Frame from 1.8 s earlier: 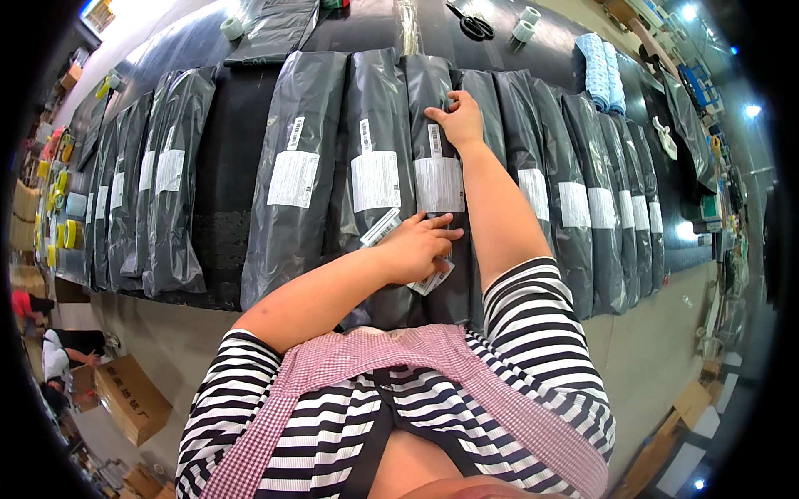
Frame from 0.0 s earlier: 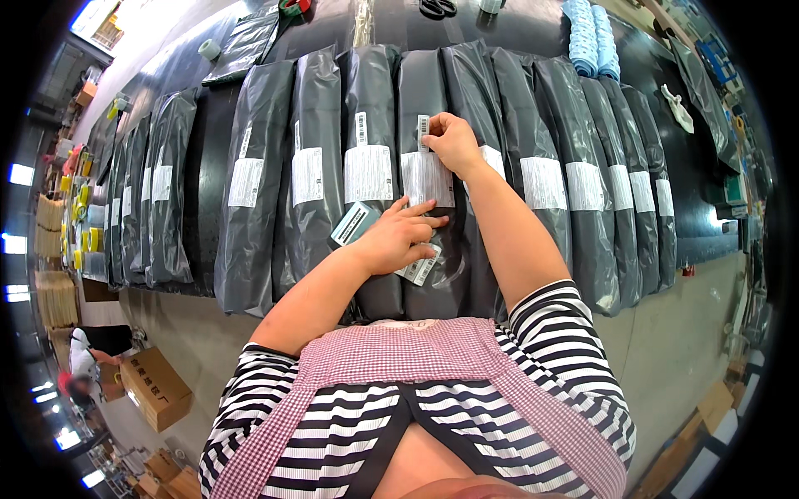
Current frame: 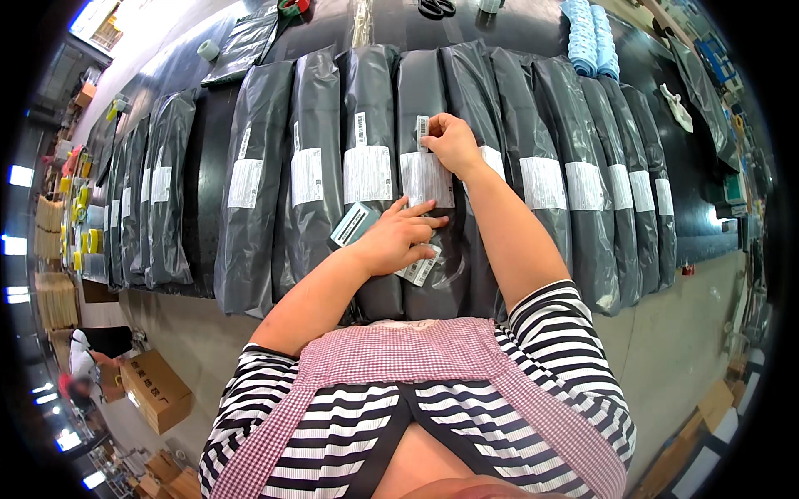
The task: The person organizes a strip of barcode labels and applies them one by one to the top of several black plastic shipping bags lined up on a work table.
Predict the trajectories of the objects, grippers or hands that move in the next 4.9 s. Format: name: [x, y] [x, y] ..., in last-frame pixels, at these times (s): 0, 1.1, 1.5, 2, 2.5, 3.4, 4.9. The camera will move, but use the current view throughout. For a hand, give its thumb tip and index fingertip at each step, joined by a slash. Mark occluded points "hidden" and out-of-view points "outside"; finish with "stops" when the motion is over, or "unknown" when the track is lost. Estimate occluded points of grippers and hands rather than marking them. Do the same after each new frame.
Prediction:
barcode label strip with blue backing: [385, 243] [426, 231] [437, 230] [437, 233] [437, 231] [432, 227] [507, 250]
small barcode sticker: hidden [468, 213] [491, 220] [478, 128] [469, 130] stops
left hand: [432, 256]/[412, 249] [451, 218]/[440, 208] [460, 209]/[440, 205] [490, 228]/[478, 221] [493, 228]/[480, 220] [490, 219]/[480, 215] [547, 248]/[533, 244]
right hand: [420, 139]/[423, 131] [464, 223]/[475, 218] [486, 216]/[491, 216] [475, 133]/[477, 127] [470, 137]/[472, 130] [487, 125]/[495, 119] [520, 145]/[519, 137]

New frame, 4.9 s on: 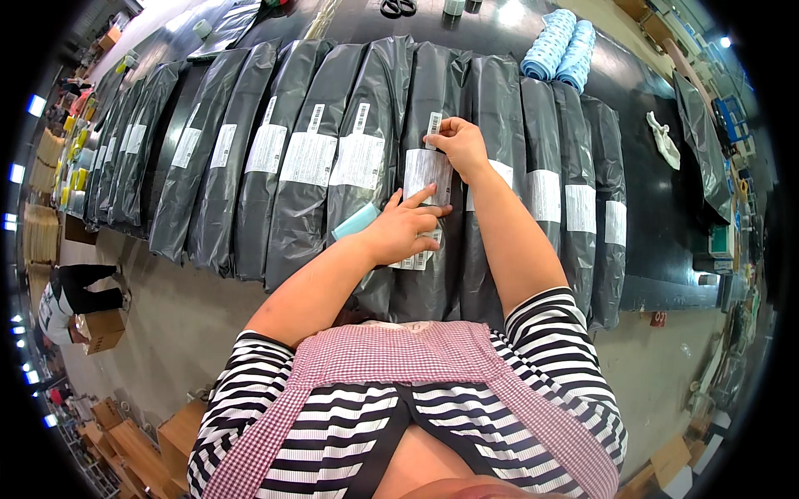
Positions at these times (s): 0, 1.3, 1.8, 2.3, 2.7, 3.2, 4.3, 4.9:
barcode label strip with blue backing: [385, 240] [389, 237] [387, 237] [430, 217] [444, 219] [445, 222] [442, 241] [441, 239]
small barcode sticker: hidden hidden hidden [457, 201] [472, 201] [475, 204] [491, 142] [488, 143]
left hand: [433, 247]/[416, 240] [434, 249]/[419, 239] [433, 248]/[416, 238] [452, 207]/[434, 201] [464, 208]/[458, 203] [458, 208]/[461, 200] [491, 252]/[482, 240] [491, 251]/[482, 241]
right hand: [428, 137]/[431, 131] [429, 147]/[436, 110] [432, 109]/[468, 79] [444, 223]/[455, 205] [465, 218]/[475, 207] [473, 221]/[477, 210] [490, 148]/[491, 140] [488, 153]/[490, 144]

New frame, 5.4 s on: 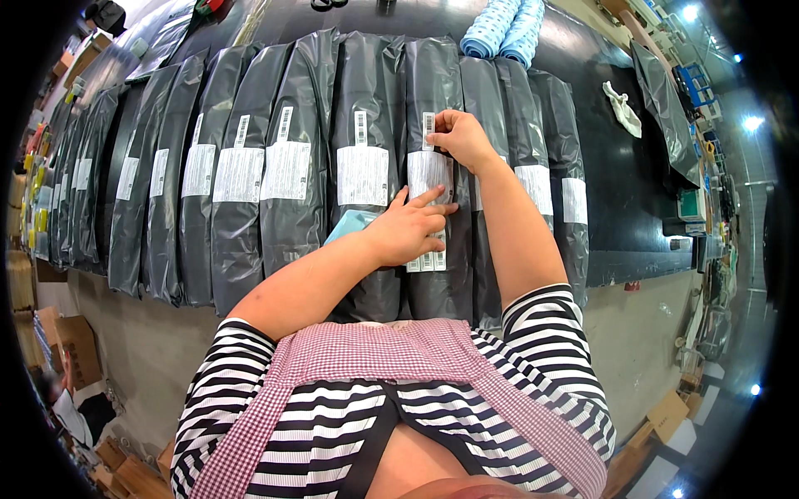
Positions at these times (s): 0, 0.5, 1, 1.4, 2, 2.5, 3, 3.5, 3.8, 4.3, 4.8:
barcode label strip with blue backing: [385, 240] [383, 239] [394, 227] [424, 232] [442, 241] [443, 242] [443, 244] [450, 243] [493, 233] stops
small barcode sticker: hidden hidden hidden [475, 234] [499, 141] [490, 137] [486, 138] stops
small barcode sticker: hidden hidden hidden hidden hidden hidden hidden hidden [537, 215] [556, 179] [531, 146]
small barcode sticker: hidden hidden hidden hidden hidden hidden hidden hidden [517, 224] [527, 203] [534, 239]
left hand: [439, 248]/[431, 235] [437, 248]/[427, 236] [435, 219]/[424, 206] [450, 222]/[450, 207] [498, 240]/[492, 227] [500, 242]/[490, 234] [497, 243]/[489, 235] [500, 233]/[491, 228] [522, 213]/[507, 206] [523, 199]/[511, 196] [530, 233]/[526, 224]
right hand: [427, 137]/[429, 129] [424, 131]/[442, 84] [443, 189]/[445, 176] [460, 235]/[469, 221] [489, 144]/[491, 137] [481, 142]/[480, 134] [476, 149]/[485, 127] [493, 115]/[499, 107] [520, 232]/[524, 217] [548, 179]/[544, 177] [522, 149]/[523, 142]

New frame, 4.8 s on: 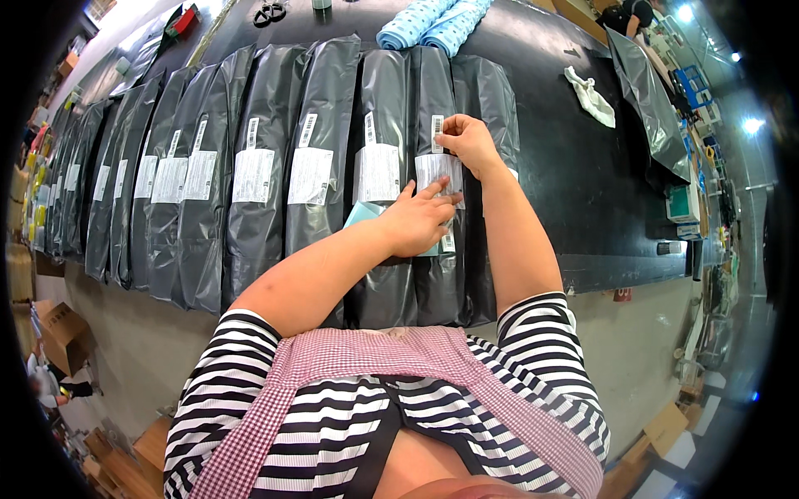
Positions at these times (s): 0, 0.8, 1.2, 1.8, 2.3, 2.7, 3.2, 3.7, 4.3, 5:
barcode label strip with blue backing: [397, 230] [398, 232] [398, 229] [436, 234] [441, 238] [435, 240] [446, 254] [446, 253] [437, 243] [422, 298]
small barcode sticker: [448, 237] [448, 242] [445, 234] [468, 207] [472, 216] [523, 162] [498, 149] [496, 159] [492, 152] hidden
left hand: [442, 230]/[438, 220] [441, 233]/[438, 222] [436, 228]/[433, 219] [463, 215]/[460, 203] [463, 220]/[467, 209] [478, 230]/[471, 224] [491, 275]/[489, 269] [490, 275]/[486, 270] [488, 274]/[491, 269] [406, 288]/[409, 280]
right hand: [435, 138]/[438, 131] [433, 149]/[449, 99] [445, 110]/[461, 95] [469, 225]/[475, 216] [471, 231]/[482, 223] [522, 168]/[528, 166] [500, 155]/[503, 150] [497, 164]/[509, 143] [490, 125]/[513, 112] [409, 308]/[406, 277]

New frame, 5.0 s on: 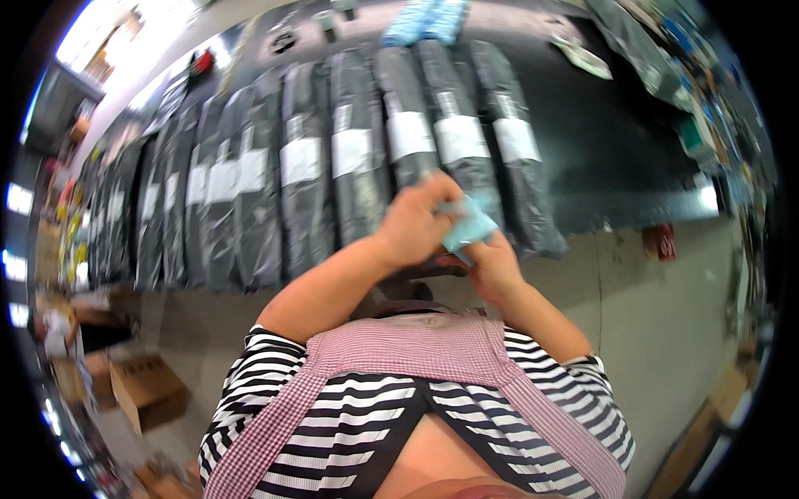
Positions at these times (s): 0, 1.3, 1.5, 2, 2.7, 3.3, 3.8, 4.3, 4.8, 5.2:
left hand: [451, 218]/[452, 209] [273, 386]/[259, 372] [252, 371]/[241, 358] [190, 367]/[187, 361] [128, 306]/[127, 298] [114, 232]/[114, 226] [126, 220]/[128, 214] stops
right hand: [457, 238]/[449, 216] [276, 302]/[281, 307] [252, 358]/[254, 358] [145, 251]/[145, 243] [117, 192]/[116, 175] [137, 214]/[143, 209] [134, 218]/[137, 215] stops

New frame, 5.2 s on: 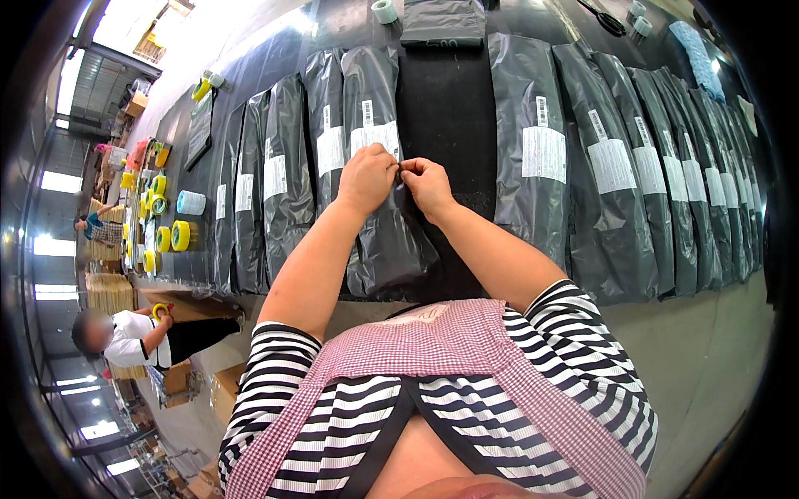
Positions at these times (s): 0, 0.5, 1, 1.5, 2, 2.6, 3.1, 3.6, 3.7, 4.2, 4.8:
left hand: [395, 166]/[393, 163] [390, 158]/[386, 158] [387, 155]/[385, 158] [386, 150]/[386, 154] [387, 146]/[387, 152] [396, 156]/[390, 156] [389, 147]/[384, 151] [394, 153]/[392, 153] [397, 157]/[396, 155] [392, 186]/[405, 168] [402, 199]/[402, 181]
right hand: [400, 171]/[397, 166] [401, 171]/[398, 172] [403, 171]/[400, 173] [404, 172]/[402, 174] [395, 160]/[399, 165] [399, 159]/[411, 163] [402, 160]/[411, 165] [408, 161]/[416, 161] [410, 162]/[414, 159] [421, 166]/[418, 162] [412, 162]/[411, 160]

